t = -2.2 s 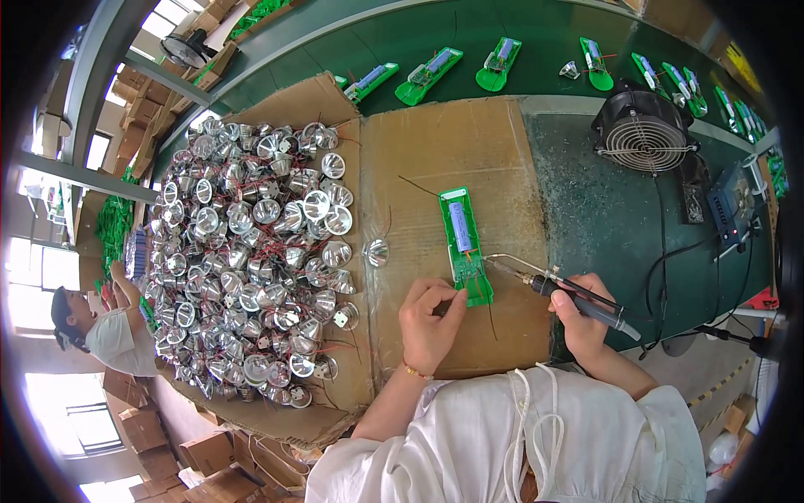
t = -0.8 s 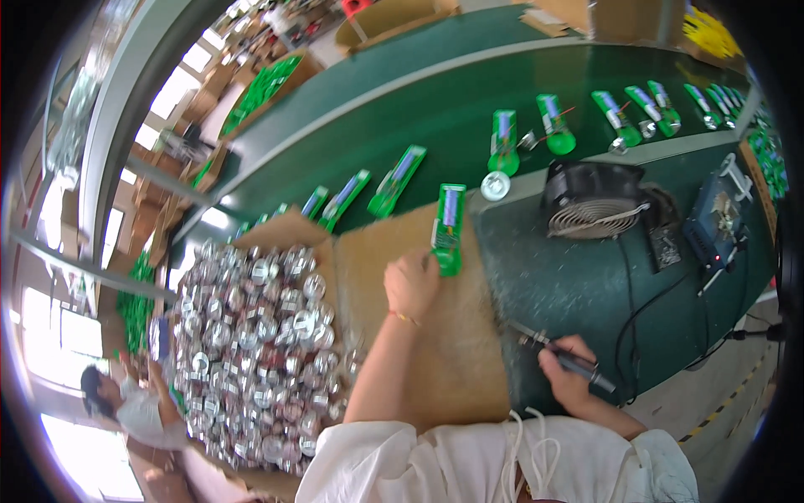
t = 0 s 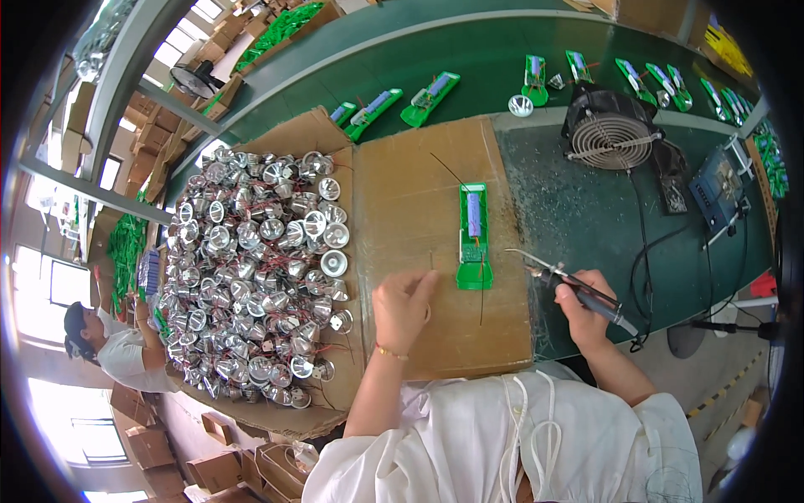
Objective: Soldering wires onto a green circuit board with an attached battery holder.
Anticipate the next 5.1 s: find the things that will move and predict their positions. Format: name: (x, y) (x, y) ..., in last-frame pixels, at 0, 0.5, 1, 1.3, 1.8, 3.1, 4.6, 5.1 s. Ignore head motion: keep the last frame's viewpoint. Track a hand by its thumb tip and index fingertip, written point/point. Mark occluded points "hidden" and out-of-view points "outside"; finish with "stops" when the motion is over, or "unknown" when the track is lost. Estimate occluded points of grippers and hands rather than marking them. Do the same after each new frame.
soldering iron: (580, 293) (561, 297) (557, 295) (568, 295) (561, 291) (577, 281) (591, 276) (591, 279)
green circuit board with battery: (430, 98) (430, 98) (430, 98) (430, 98) (430, 98) (460, 87) (443, 233) (443, 233)
left hand: (428, 270)/(421, 269) (464, 266)/(456, 272) (467, 264)/(460, 270) (466, 264)/(460, 270) (465, 268)/(462, 270) (472, 108)/(457, 98) (393, 253)/(392, 237) (408, 251)/(404, 248)
right hand: (559, 283)/(568, 280) (534, 286)/(544, 283) (535, 287)/(544, 286) (544, 284)/(554, 280) (533, 280)/(542, 277) (553, 273)/(561, 274) (567, 262)/(574, 263) (568, 263)/(572, 264)

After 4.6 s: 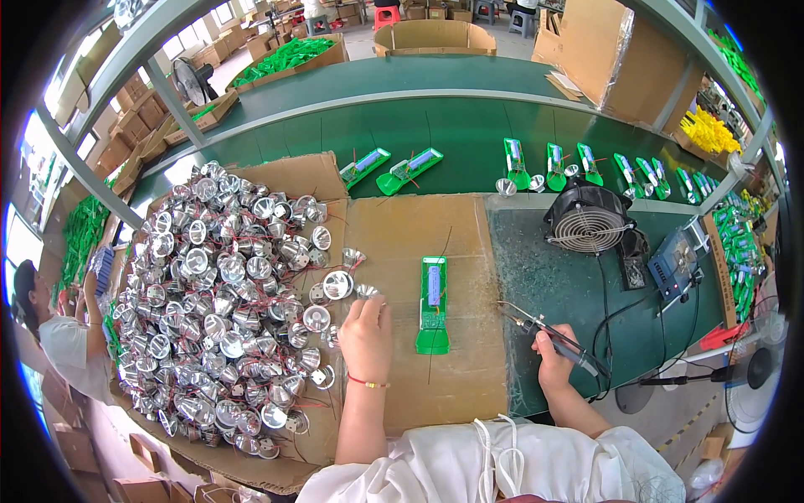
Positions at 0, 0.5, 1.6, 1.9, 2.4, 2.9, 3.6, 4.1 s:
soldering iron: (560, 343) (560, 346) (511, 347) (522, 345) (533, 349) (530, 352) (516, 345) (540, 350)
silver reflector cup with wires: (366, 293) hidden hidden hidden hidden (430, 349) (431, 356) (437, 355)
left hand: (379, 312)/(381, 297) (396, 313)/(393, 310) (422, 327)/(414, 332) (423, 326)/(417, 331) (410, 350)/(398, 343) (415, 330)/(415, 323) (428, 328)/(422, 329) (422, 326)/(416, 327)
right hand: (540, 332)/(545, 332) (540, 332)/(543, 334) (486, 343)/(494, 341) (499, 337)/(504, 336) (510, 341)/(515, 340) (507, 343)/(512, 341) (492, 337)/(500, 336) (521, 337)/(526, 337)

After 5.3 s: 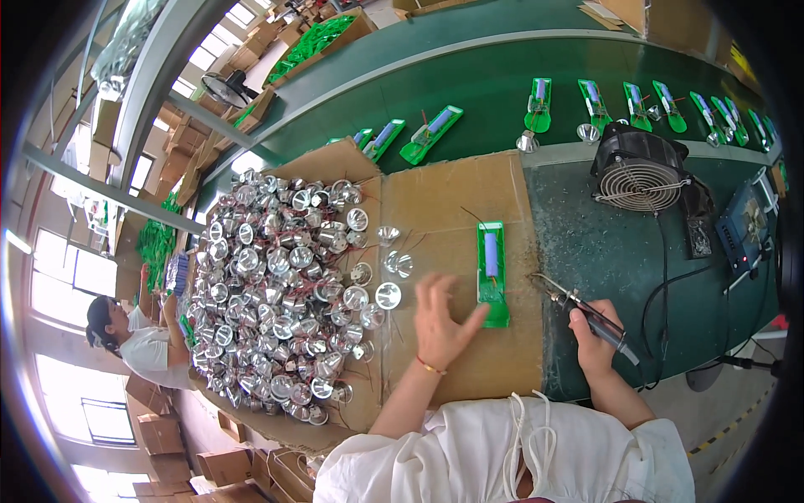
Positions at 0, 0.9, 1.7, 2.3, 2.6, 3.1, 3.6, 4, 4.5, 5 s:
soldering iron: (595, 322) (594, 330) (575, 341) (574, 340) (572, 337) (578, 337) (589, 333) (604, 329) (593, 330) (604, 318)
green circuit board with battery: (492, 273) (492, 273) (492, 273) (492, 273) (492, 273) (492, 273) (492, 273) (497, 269) (541, 120) (541, 120)
green circuit board with battery: (431, 135) (431, 135) (431, 135) (431, 135) (431, 135) (431, 135) (431, 135) (431, 135) (467, 125) (494, 307)
silver reflector cup with wires: (391, 262) hidden (474, 350) (474, 350) (474, 347) (474, 348) (474, 348) (493, 344) (531, 149) (531, 149)
left hand: (478, 295)/(456, 272) (478, 312)/(473, 313) (485, 313)/(481, 317) (484, 311)/(479, 317) (483, 308)/(479, 315) (482, 308)/(480, 314) (480, 307)/(478, 315) (483, 302)/(477, 304) (457, 155)/(451, 128) (436, 282)/(424, 265)
right hand: (574, 309)/(583, 309) (570, 317)/(578, 315) (549, 330)/(559, 331) (547, 329)/(557, 328) (546, 325)/(554, 327) (551, 323)/(559, 324) (566, 318)/(572, 318) (584, 312)/(590, 314) (570, 318)/(579, 319) (583, 303)/(588, 306)

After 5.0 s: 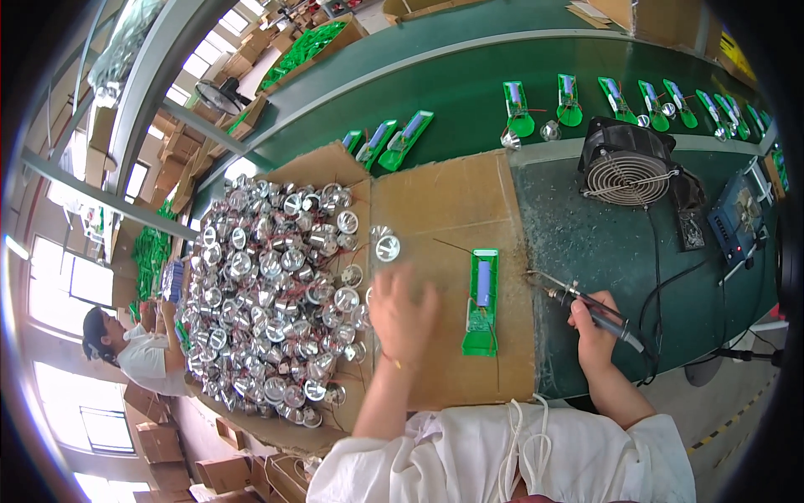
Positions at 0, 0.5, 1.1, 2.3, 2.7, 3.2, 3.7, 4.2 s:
soldering iron: (598, 314) (599, 338) (565, 365) (574, 366) (567, 369) (583, 365) (601, 337) (593, 334)
green circuit board with battery: (481, 302) (481, 302) (481, 302) (481, 302) (481, 302) (481, 302) (498, 242) (504, 103)
green circuit board with battery: (406, 140) (406, 140) (406, 140) (406, 140) (406, 140) (406, 140) (406, 140) (443, 135)
silver reflector cup with wires: (387, 248) (432, 326) hidden (436, 367) (449, 353) (465, 334) (481, 313) (478, 132)
left hand: (426, 282)/(414, 265) (441, 306)/(436, 302) (471, 336)/(462, 338) (469, 345)/(468, 342) (478, 342)/(473, 342) (478, 341)/(472, 344) (482, 270)/(477, 277) (430, 168)/(428, 171)
right hand: (576, 299)/(581, 303) (580, 324)/(584, 324) (536, 357)/(546, 354) (549, 354)/(558, 353) (544, 360)/(555, 359) (558, 352)/(568, 350) (580, 322)/(587, 325) (570, 322)/(578, 323)

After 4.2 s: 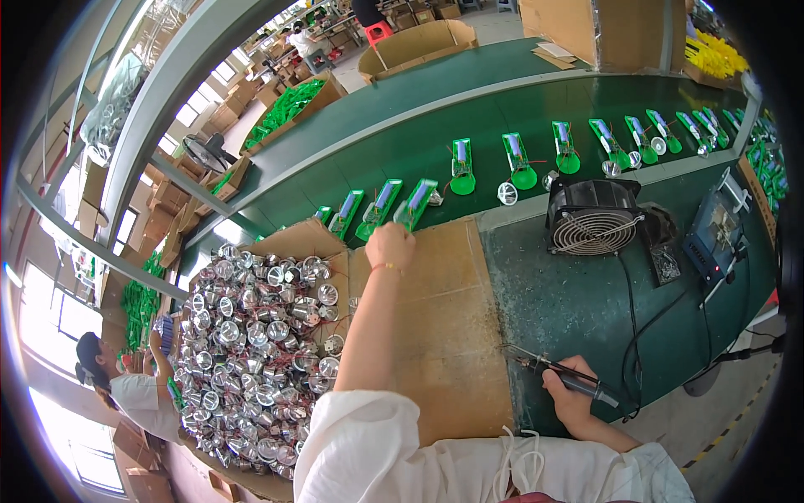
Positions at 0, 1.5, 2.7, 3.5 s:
soldering iron: (570, 379) (576, 379) (553, 389) (523, 382)
green circuit board with battery: (415, 205) (437, 335) stops
silver reflector cup with wires: hidden (371, 291) (346, 324) (346, 324)
left hand: (407, 234)/(405, 237) (376, 265)/(364, 267) (415, 348)/(411, 350) (435, 362)/(430, 366)
right hand: (546, 371)/(555, 370) (548, 364)/(556, 366) (527, 387)/(536, 377) (494, 377)/(506, 374)

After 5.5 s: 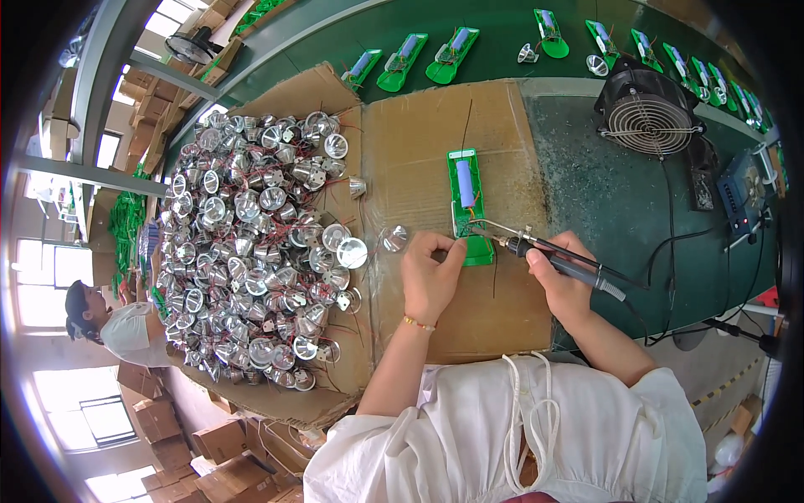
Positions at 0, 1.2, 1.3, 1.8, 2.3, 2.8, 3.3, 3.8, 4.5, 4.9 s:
soldering iron: (563, 264) (617, 275) (615, 275) (607, 280) (603, 280) (610, 267) (614, 275) (593, 295) (597, 292) (599, 292)
green circuit board with battery: (469, 206) (468, 212) (470, 212) (522, 83) (547, 35) stops
green circuit board with battery: (452, 55) (452, 55) (452, 55) (452, 55) (461, 66) (491, 218) stops
silver reflector cup with wires: (394, 238) (532, 62) stops
silver reflector cup with wires: (357, 187) (357, 187) (357, 187) (357, 187) (357, 187) (357, 187) hidden hidden hidden (476, 303)
left hand: (460, 241)/(452, 248) (459, 248)/(433, 251) (464, 248)/(438, 256) (514, 109)/(482, 120) (469, 99)/(450, 75) (347, 199)/(337, 199) (373, 197)/(371, 189) (475, 259)/(468, 261) stops
right hand: (532, 250)/(541, 251) (592, 258)/(598, 257) (590, 260)/(596, 258) (582, 265)/(589, 265) (574, 265)/(583, 264) (589, 252)/(593, 252) (591, 257)/(595, 257) (561, 283)/(571, 277) (567, 277)/(576, 276) (569, 277)/(578, 274)

